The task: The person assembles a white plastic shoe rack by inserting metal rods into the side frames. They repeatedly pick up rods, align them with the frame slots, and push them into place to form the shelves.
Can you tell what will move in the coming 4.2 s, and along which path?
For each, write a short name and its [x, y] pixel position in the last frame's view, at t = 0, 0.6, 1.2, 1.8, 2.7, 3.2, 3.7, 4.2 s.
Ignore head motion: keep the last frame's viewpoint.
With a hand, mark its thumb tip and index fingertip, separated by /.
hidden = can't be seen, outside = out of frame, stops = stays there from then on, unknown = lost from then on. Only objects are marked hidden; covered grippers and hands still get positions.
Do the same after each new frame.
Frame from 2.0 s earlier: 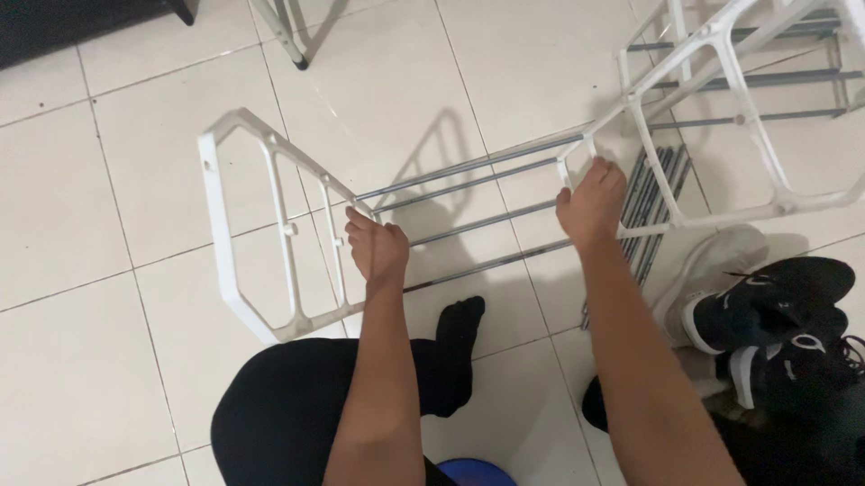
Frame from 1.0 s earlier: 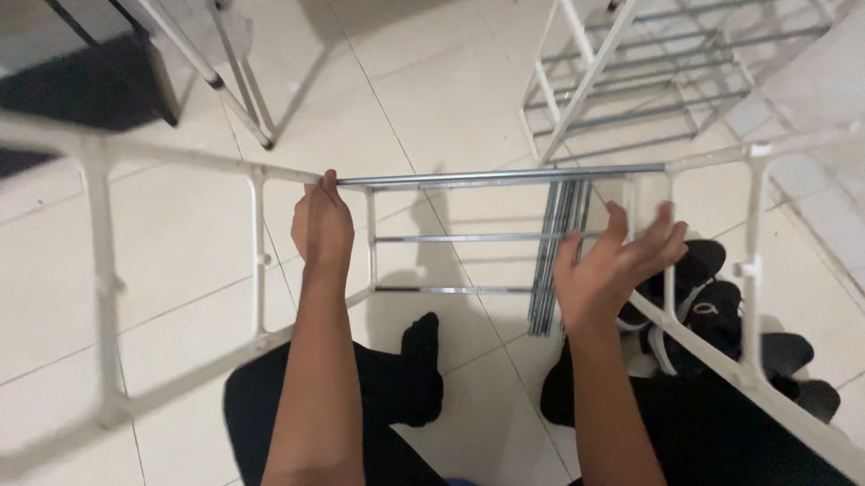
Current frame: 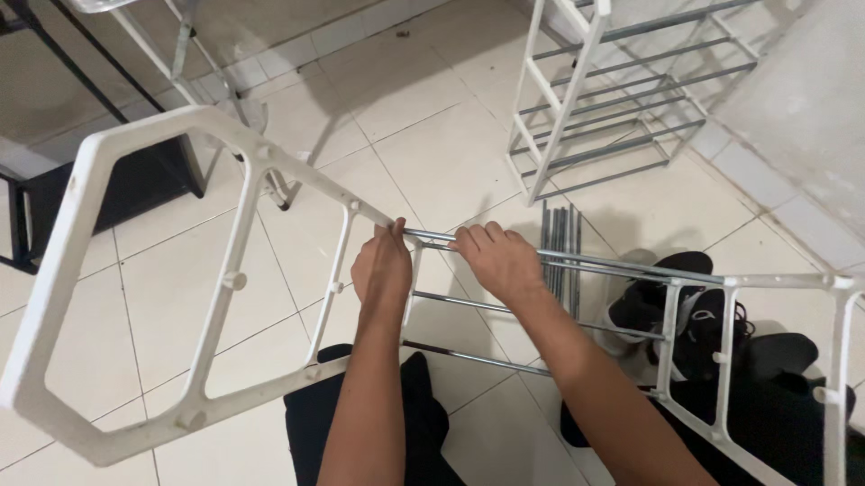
partly assembled white shoe rack: [520, 313] [516, 308] [510, 309] [513, 312] [503, 313] [512, 314] stops
left hand: [398, 220]/[394, 236] [397, 219]/[397, 229] [398, 220]/[398, 232] [404, 222]/[400, 232] [399, 218]/[396, 232] [412, 223]/[408, 228] stops
right hand: [452, 244]/[466, 236] [445, 237]/[461, 242] [435, 231]/[450, 242] [423, 224]/[443, 243] [414, 233]/[424, 234] [427, 229]/[437, 239] [419, 234]/[435, 234] [426, 225]/[441, 238]

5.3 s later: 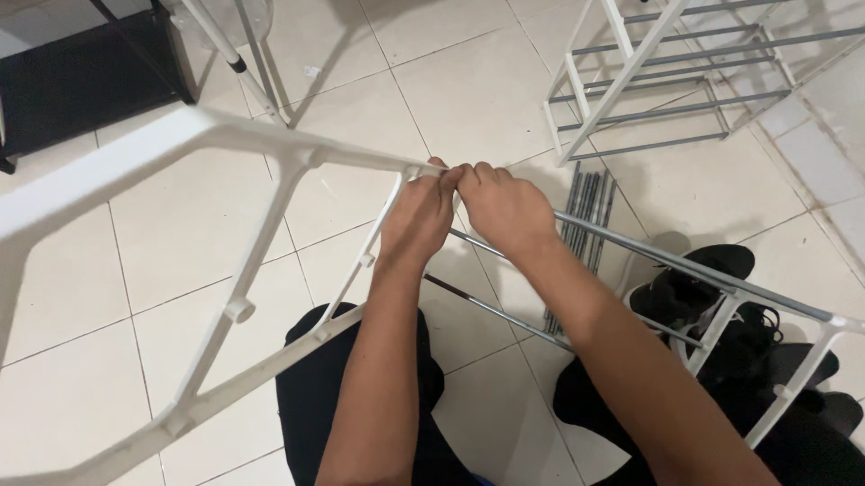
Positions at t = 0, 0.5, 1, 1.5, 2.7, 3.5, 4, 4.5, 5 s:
partly assembled white shoe rack: [554, 283] [559, 284] [564, 283] [564, 283] [570, 294] [563, 282] [539, 266] [537, 256] [534, 265]
gray metal rod: [635, 244] [638, 235] [642, 240] [628, 233] [583, 235] [577, 229] [514, 213] [478, 205] [470, 233]
left hand: [455, 163]/[452, 180] [453, 170]/[454, 173] [450, 164]/[451, 172] [451, 164]/[447, 181] [447, 182]/[445, 185] [436, 176]/[429, 186] [498, 257]/[461, 213] [637, 232]/[631, 219] [639, 234]/[608, 241]
right hand: [472, 190]/[472, 178] [464, 184]/[477, 191] [473, 174]/[487, 198] [502, 205]/[518, 189] [649, 257]/[669, 247] [732, 250]/[733, 257] [701, 220]/[691, 232] [680, 222]/[674, 219] [663, 227]/[660, 224]

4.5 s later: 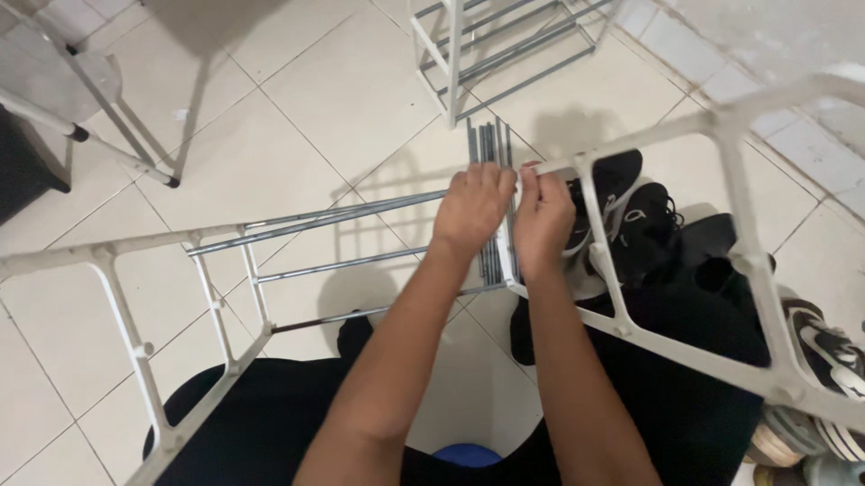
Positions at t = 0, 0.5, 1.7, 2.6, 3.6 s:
partly assembled white shoe rack: [385, 259] [394, 265] [373, 279] [354, 272] [367, 275]
gray metal rod: [349, 215] [355, 243] [325, 257] [327, 267] [468, 248]
left hand: [506, 191]/[498, 180] [512, 191]/[491, 205] [427, 220]/[431, 203] [402, 224]/[397, 211] [400, 280]/[379, 278]
right hand: [528, 173]/[526, 171] [520, 181]/[520, 177] [481, 183]/[483, 187] [427, 207]/[430, 187] [601, 209]/[586, 213]

